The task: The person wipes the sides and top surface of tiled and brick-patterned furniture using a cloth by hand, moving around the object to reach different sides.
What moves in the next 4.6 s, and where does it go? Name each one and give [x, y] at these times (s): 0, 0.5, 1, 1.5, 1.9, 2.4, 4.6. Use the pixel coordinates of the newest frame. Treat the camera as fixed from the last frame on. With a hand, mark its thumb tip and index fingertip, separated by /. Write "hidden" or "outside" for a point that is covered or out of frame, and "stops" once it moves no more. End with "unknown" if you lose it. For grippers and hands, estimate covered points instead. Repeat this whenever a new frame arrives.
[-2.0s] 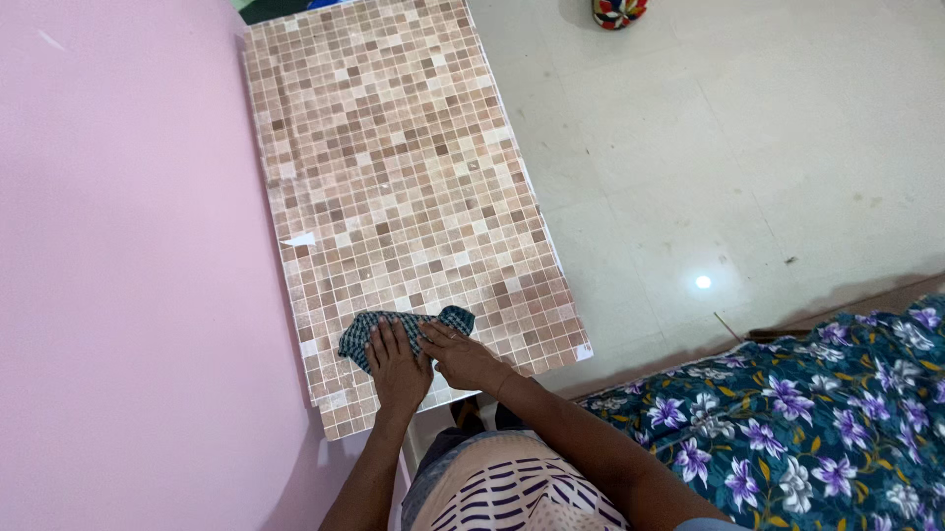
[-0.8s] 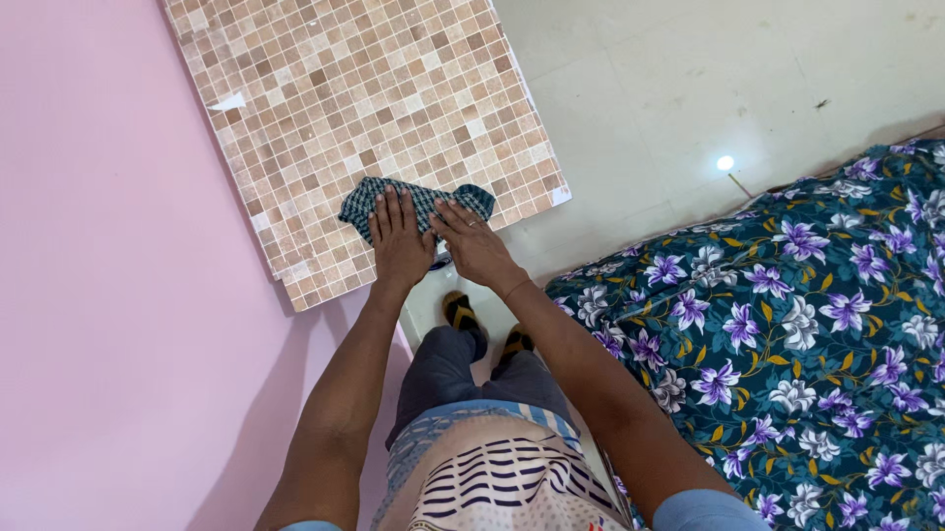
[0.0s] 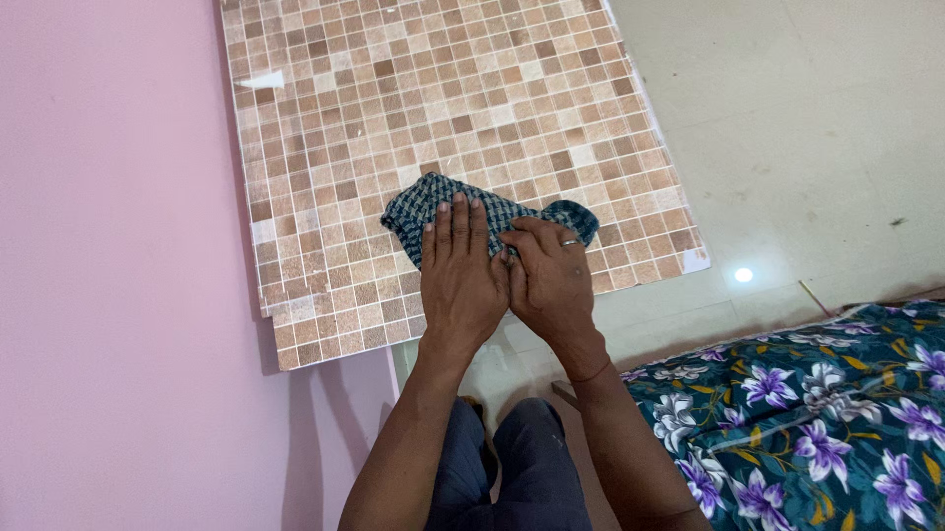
green checkered cloth: [480, 220] [475, 283] [581, 291] [408, 326] [457, 297] [428, 298] [382, 305]
left hand: [496, 248]/[471, 201] [493, 298]/[480, 271] [615, 327]/[617, 299] [432, 341]/[432, 332] [470, 293]/[461, 283] [446, 292]/[402, 290] [403, 310]/[370, 306]
right hand: [510, 251]/[506, 231] [510, 298]/[512, 300] [641, 342]/[637, 327] [448, 355]/[444, 346] [472, 323]/[460, 324] [457, 324]/[436, 319] [396, 347]/[388, 314]

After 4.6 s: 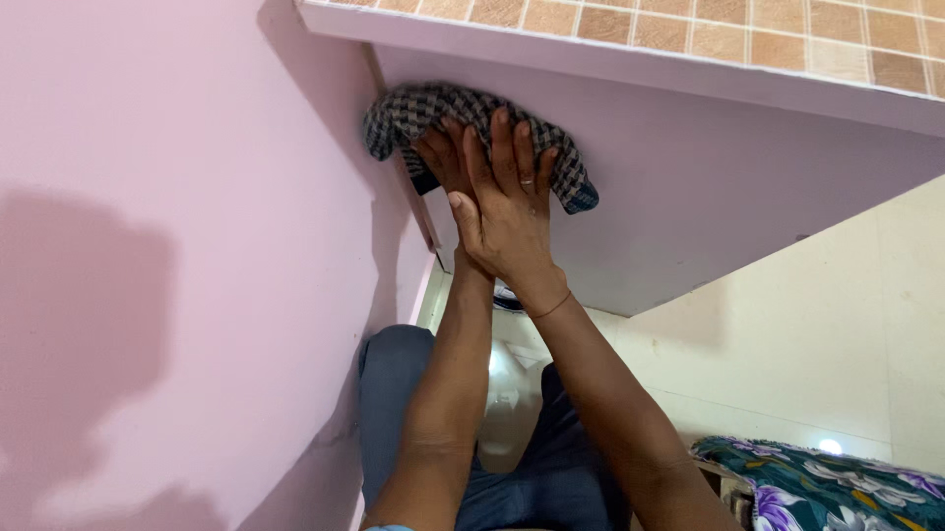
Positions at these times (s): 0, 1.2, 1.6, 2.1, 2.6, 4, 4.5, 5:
green checkered cloth: [470, 130] [860, 164] [680, 260] [595, 210] [536, 251] [584, 308] [648, 295] [862, 172]
left hand: [490, 167]/[450, 135] [812, 251]/[871, 195] [660, 297]/[688, 270] [594, 250]/[583, 220] [535, 274]/[526, 251] [600, 312]/[602, 318] [657, 305]/[653, 316] [879, 215]/[859, 187]
right hand: [460, 197]/[475, 139] [850, 251]/[912, 214] [686, 287]/[706, 275] [578, 266]/[613, 223] [530, 278]/[528, 253] [631, 307]/[617, 300] [687, 315]/[676, 299] [897, 214]/outside

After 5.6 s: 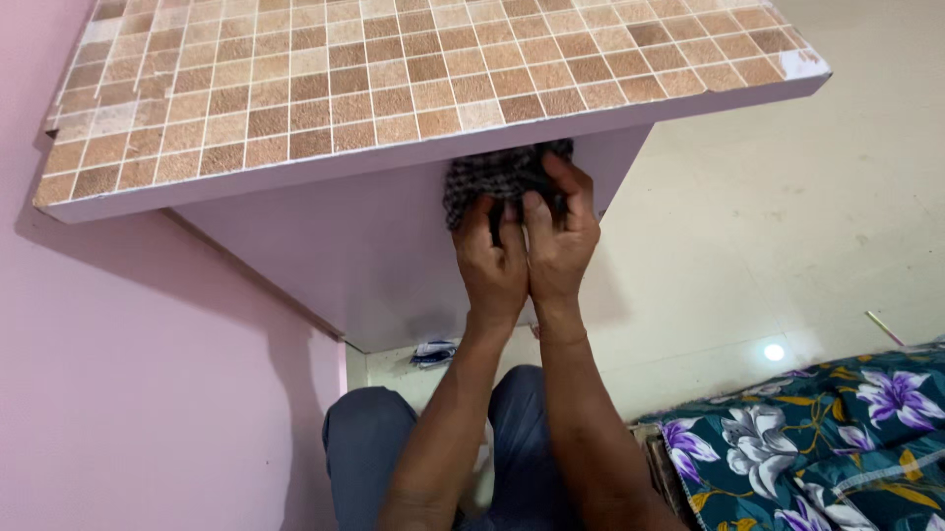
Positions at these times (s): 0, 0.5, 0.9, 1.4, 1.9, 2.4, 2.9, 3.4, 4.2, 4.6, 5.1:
green checkered cloth: [505, 177] [469, 272] [434, 198] [463, 237] [476, 254] [610, 379] outside hidden hidden hidden hidden
left hand: [511, 221]/[511, 217] [475, 291]/[470, 289] [445, 239]/[434, 229] [475, 262]/[465, 252] [488, 253]/[480, 237] [605, 360]/[595, 348] outside unknown
right hand: [535, 203]/[547, 173] [487, 282]/[490, 271] [462, 221]/[467, 202] [487, 256]/[495, 239] [492, 241]/[505, 224] [704, 401]/[684, 386] unknown

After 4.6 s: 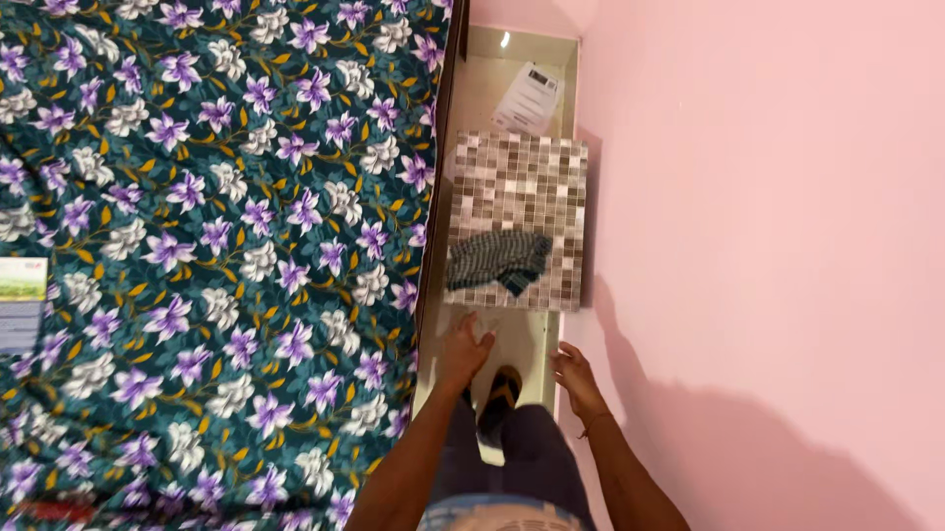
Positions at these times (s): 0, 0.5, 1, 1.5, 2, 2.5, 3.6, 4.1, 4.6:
green checkered cloth: [499, 260] [503, 251] [512, 236] [518, 158] [522, 154] [547, 224] [488, 201] [486, 155] [535, 252]
left hand: [490, 333]/[474, 311] [506, 262]/[503, 239] [514, 252]/[513, 232] [521, 168]/[519, 149] [525, 164]/[524, 143] [550, 245]/[554, 225] [488, 213]/[485, 197] [484, 168]/[480, 150] [539, 267]/[542, 246]
right hand: [559, 350]/[557, 341] [512, 249]/[511, 233] [522, 247]/[522, 226] [527, 164]/[528, 144] [531, 158]/[532, 138] [556, 237]/[564, 217] [494, 211]/[495, 190] [489, 168]/[489, 144] [545, 269]/[552, 252]

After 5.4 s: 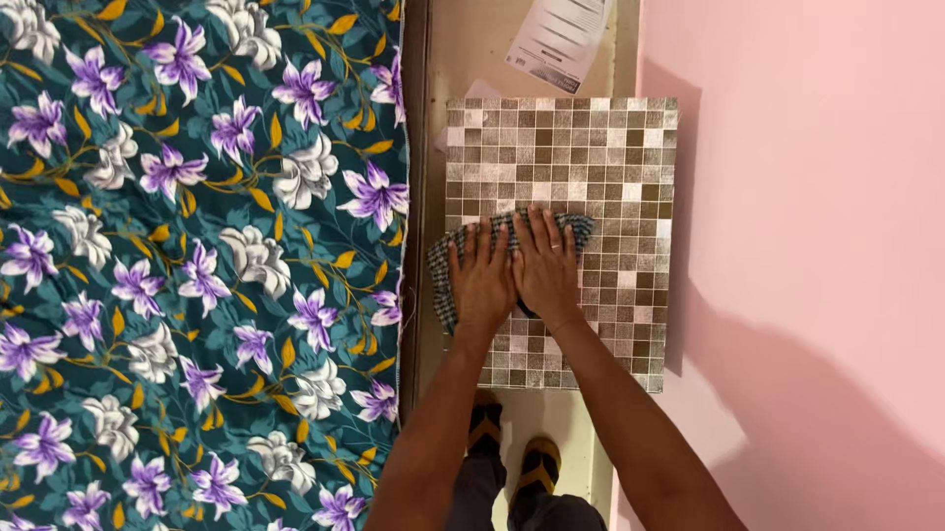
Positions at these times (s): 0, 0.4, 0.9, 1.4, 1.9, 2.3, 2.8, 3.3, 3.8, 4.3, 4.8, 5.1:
green checkered cloth: [506, 257] [507, 261] [523, 325] [527, 379] [510, 351] [486, 348] [497, 345] [604, 380] [528, 342] [472, 391] [479, 356] [501, 344]
left hand: [508, 255]/[501, 227] [510, 261]/[502, 229] [525, 330]/[520, 301] [531, 393]/[527, 370] [477, 357]/[470, 336] [459, 343]/[467, 324] [466, 352]/[473, 357] [586, 402]/[599, 388] [543, 354]/[547, 348] [504, 425]/[502, 413] [518, 340]/[497, 311] [537, 347]/[533, 314]
right hand: [516, 251]/[519, 217] [516, 251]/[518, 216] [536, 320]/[537, 289] [544, 385]/[545, 363] [512, 367]/[527, 352] [494, 365]/[507, 338] [512, 350]/[518, 337] [625, 398]/[637, 392] [539, 343]/[536, 337] [500, 388]/[491, 375] [533, 381]/[533, 373] [560, 382]/[567, 355]

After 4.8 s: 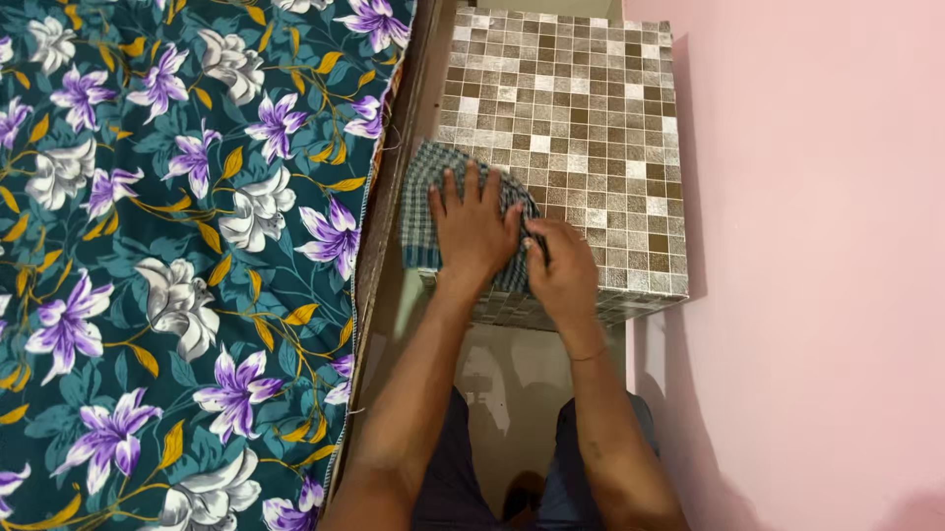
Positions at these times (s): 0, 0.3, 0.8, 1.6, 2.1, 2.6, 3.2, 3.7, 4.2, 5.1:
green checkered cloth: [465, 215] [492, 214] [574, 219] [634, 172] [632, 208] [614, 204] [595, 179] [477, 204] [580, 143] [637, 229]
left hand: [514, 204]/[490, 169] [536, 216]/[533, 176] [558, 227]/[561, 187] [596, 258]/[600, 228] [593, 253]/[604, 212] [575, 253]/[596, 213] [564, 248]/[569, 226] [575, 256]/[580, 247] [563, 255]/[568, 231] [560, 245]/[564, 219]
right hand: [531, 241]/[531, 224] [566, 225]/[575, 195] [581, 221]/[610, 192] [647, 174]/[682, 156] [640, 214]/[676, 193] [609, 207]/[643, 181] [591, 190]/[605, 160] [490, 241]/[460, 202] [578, 146]/[594, 118] [650, 236]/[668, 221]

